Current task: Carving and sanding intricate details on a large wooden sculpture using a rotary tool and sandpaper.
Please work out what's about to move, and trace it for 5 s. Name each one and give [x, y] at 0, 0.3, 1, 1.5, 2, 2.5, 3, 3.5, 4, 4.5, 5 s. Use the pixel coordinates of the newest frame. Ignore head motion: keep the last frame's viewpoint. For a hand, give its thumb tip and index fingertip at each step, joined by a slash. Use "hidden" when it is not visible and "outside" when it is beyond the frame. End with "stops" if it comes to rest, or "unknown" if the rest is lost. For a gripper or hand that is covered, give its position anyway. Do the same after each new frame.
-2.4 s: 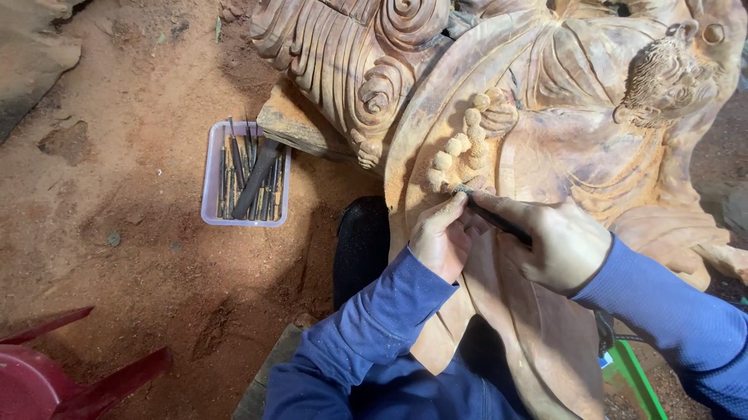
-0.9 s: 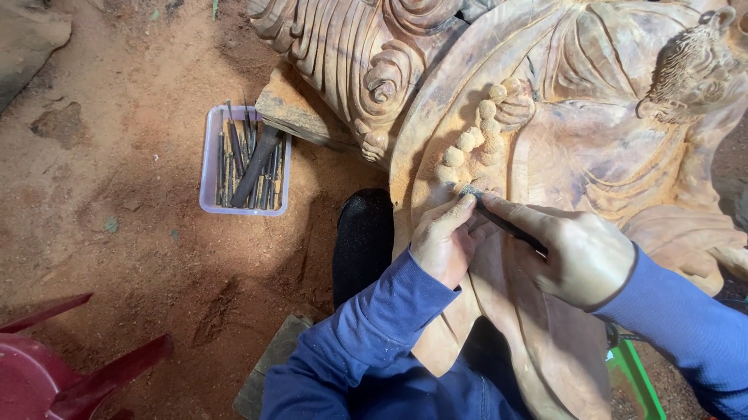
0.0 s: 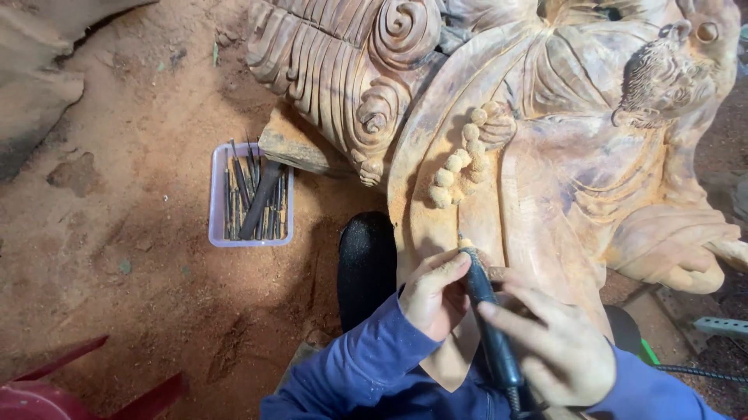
dark corded rotary carving tool: [490, 318] [471, 298] [456, 270] [470, 269] [468, 265] [466, 265] [463, 268] [459, 266] [452, 269] [448, 267] [456, 268]
left hand: [469, 260]/[485, 263] [443, 237]/[488, 255] [431, 214]/[461, 202] [444, 215]/[467, 206] [440, 212]/[466, 202] [439, 213]/[466, 201] [436, 215]/[464, 202] [432, 214]/[463, 203] [429, 218]/[468, 216] stops
right hand: [528, 359]/[489, 312] [444, 333]/[451, 315] [441, 302]/[439, 295] [458, 308]/[458, 296] [448, 291]/[454, 288] [444, 294]/[452, 292] [447, 308]/[445, 293] [442, 304]/[441, 291] [434, 305]/[424, 287] [427, 299]/[427, 290] [436, 306]/[434, 290]

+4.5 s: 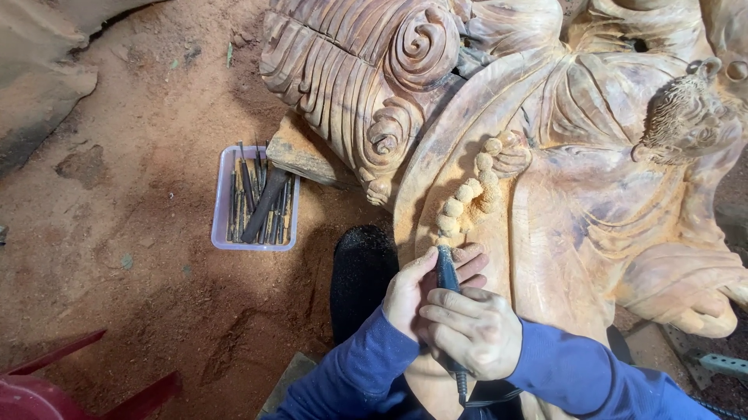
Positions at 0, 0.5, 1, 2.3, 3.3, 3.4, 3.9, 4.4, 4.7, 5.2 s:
dark corded rotary carving tool: [451, 306] [460, 308] [469, 308] [514, 290] [526, 279] [526, 279] [540, 299] [546, 335] [548, 338] [566, 321]
left hand: [433, 249]/[474, 248] [437, 252]/[475, 253] [446, 250]/[476, 248] [467, 248]/[480, 241] [472, 249]/[481, 247] [472, 250]/[479, 249] [490, 255]/[502, 255] [525, 275]/[535, 285] [535, 277]/[536, 284] [521, 254]/[540, 263]
right hand: [427, 344]/[428, 331] [437, 353]/[436, 331] [452, 353]/[452, 340] [519, 322]/[506, 299] [529, 307]/[521, 279] [530, 308]/[520, 280] [537, 332]/[533, 297] outside outside/[687, 320] [542, 365]/[561, 306]

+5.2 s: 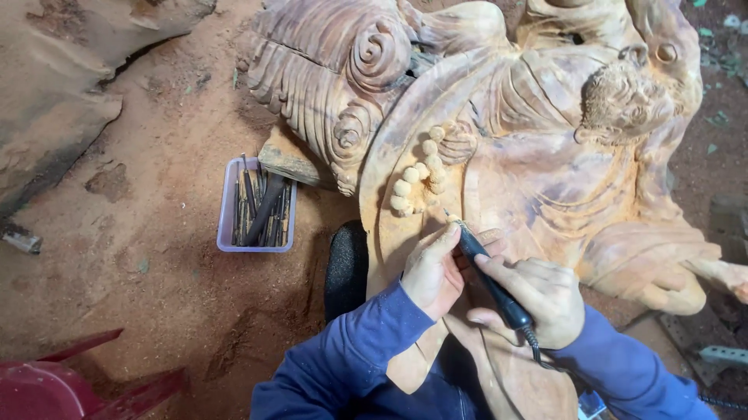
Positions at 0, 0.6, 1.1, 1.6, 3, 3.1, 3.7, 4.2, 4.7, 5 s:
dark corded rotary carving tool: [493, 276] [464, 245] [461, 244] [459, 243] [461, 247] [461, 247] [456, 250] [491, 258] [481, 225] [475, 224]
left hand: [458, 223]/[476, 230] [432, 213]/[447, 205] [424, 213]/[444, 206] [424, 213]/[443, 205] [423, 216]/[438, 203] [422, 216]/[437, 204] [418, 212]/[429, 206] [451, 223]/[468, 218] [432, 204]/[440, 198] [426, 203]/[436, 199]
right hand: [467, 314]/[481, 260] [450, 260]/[442, 236] [443, 254]/[433, 237] [440, 258]/[432, 240] [447, 263]/[436, 243] [447, 264]/[436, 244] [446, 264]/[434, 245] [496, 302]/[474, 248] [482, 239]/[472, 220] [474, 236]/[462, 220]

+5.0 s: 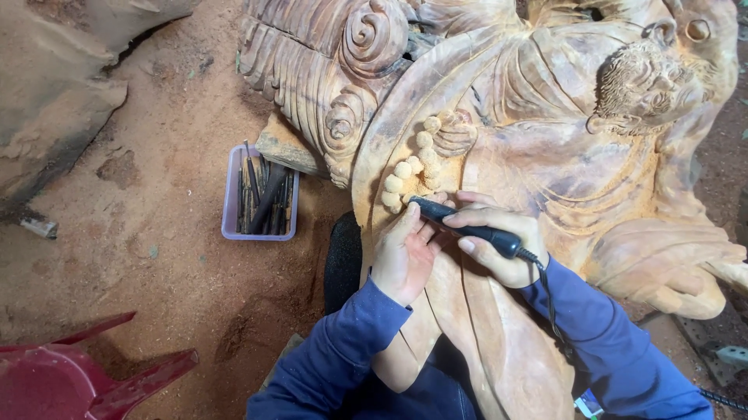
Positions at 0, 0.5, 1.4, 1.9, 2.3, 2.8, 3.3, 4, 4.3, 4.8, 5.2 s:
dark corded rotary carving tool: [466, 225] [466, 223] [466, 220] [435, 258] [422, 262] [417, 261] [409, 266] [398, 267] [407, 263] [427, 258] [443, 253]
left hand: [417, 201]/[428, 196] [417, 200]/[427, 194] [418, 199]/[426, 195] [404, 217]/[429, 208] [398, 218]/[425, 202] [398, 216]/[427, 206] [392, 218]/[422, 204] [391, 218]/[419, 203] [393, 218]/[421, 208] [405, 215]/[426, 203] [411, 210]/[433, 203]
right hand: [461, 241]/[450, 222] [460, 237]/[449, 221] [460, 232]/[450, 216] [416, 276]/[410, 256] [397, 280]/[391, 260] [393, 278]/[385, 258] [381, 280]/[375, 256] [367, 286]/[371, 258] [379, 278]/[375, 253] [406, 275]/[398, 255] [425, 274]/[414, 252]

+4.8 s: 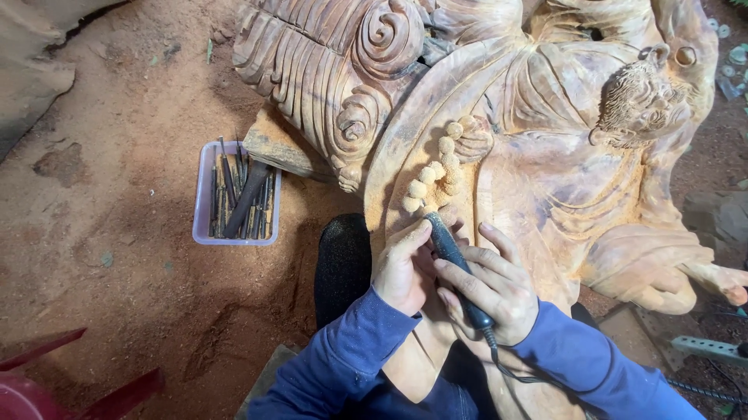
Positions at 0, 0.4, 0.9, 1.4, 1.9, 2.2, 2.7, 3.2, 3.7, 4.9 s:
dark corded rotary carving tool: [458, 268] [474, 263] [473, 261] [467, 265] [453, 275] [443, 277] [428, 277] [413, 280] [481, 250] [476, 248]
left hand: [429, 223]/[447, 211] [433, 219]/[454, 212] [428, 215]/[453, 212] [423, 215]/[454, 213] [424, 227]/[446, 217] [419, 229]/[442, 217] [413, 230]/[436, 225] [403, 231]/[429, 235] [425, 229]/[443, 210] [424, 225]/[442, 213]
right hand: [445, 287]/[437, 267] [464, 286]/[451, 263] [467, 282]/[453, 261] [458, 286]/[446, 263] [436, 293]/[427, 271] [425, 293]/[417, 270] [403, 293]/[399, 265] [386, 293]/[385, 265] [490, 274]/[478, 248] [478, 269]/[468, 246]

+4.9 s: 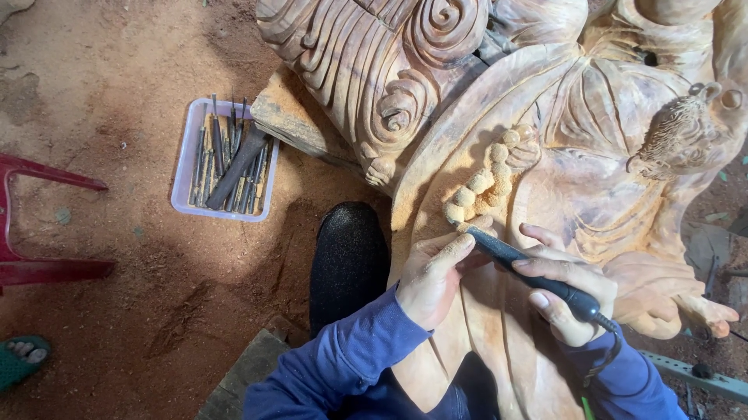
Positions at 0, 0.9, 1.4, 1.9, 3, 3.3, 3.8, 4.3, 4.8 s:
dark corded rotary carving tool: [529, 271] [524, 282] [527, 281] [530, 286] [515, 289] [522, 283] [549, 248] [545, 240] [545, 239]
left hand: [471, 237]/[488, 225] [475, 238]/[493, 231] [474, 239]/[490, 228] [476, 247]/[489, 236] [469, 248]/[485, 237] [474, 249]/[487, 240] [498, 238]/[514, 237] [491, 232]/[509, 230] [489, 233]/[509, 234]
right hand: [534, 294]/[521, 267] [521, 305]/[511, 278] [524, 304]/[512, 279] [530, 314]/[519, 283] [510, 312]/[498, 285] [520, 307]/[510, 278] [581, 266]/[558, 244] [572, 252]/[548, 234] [572, 250]/[547, 232]

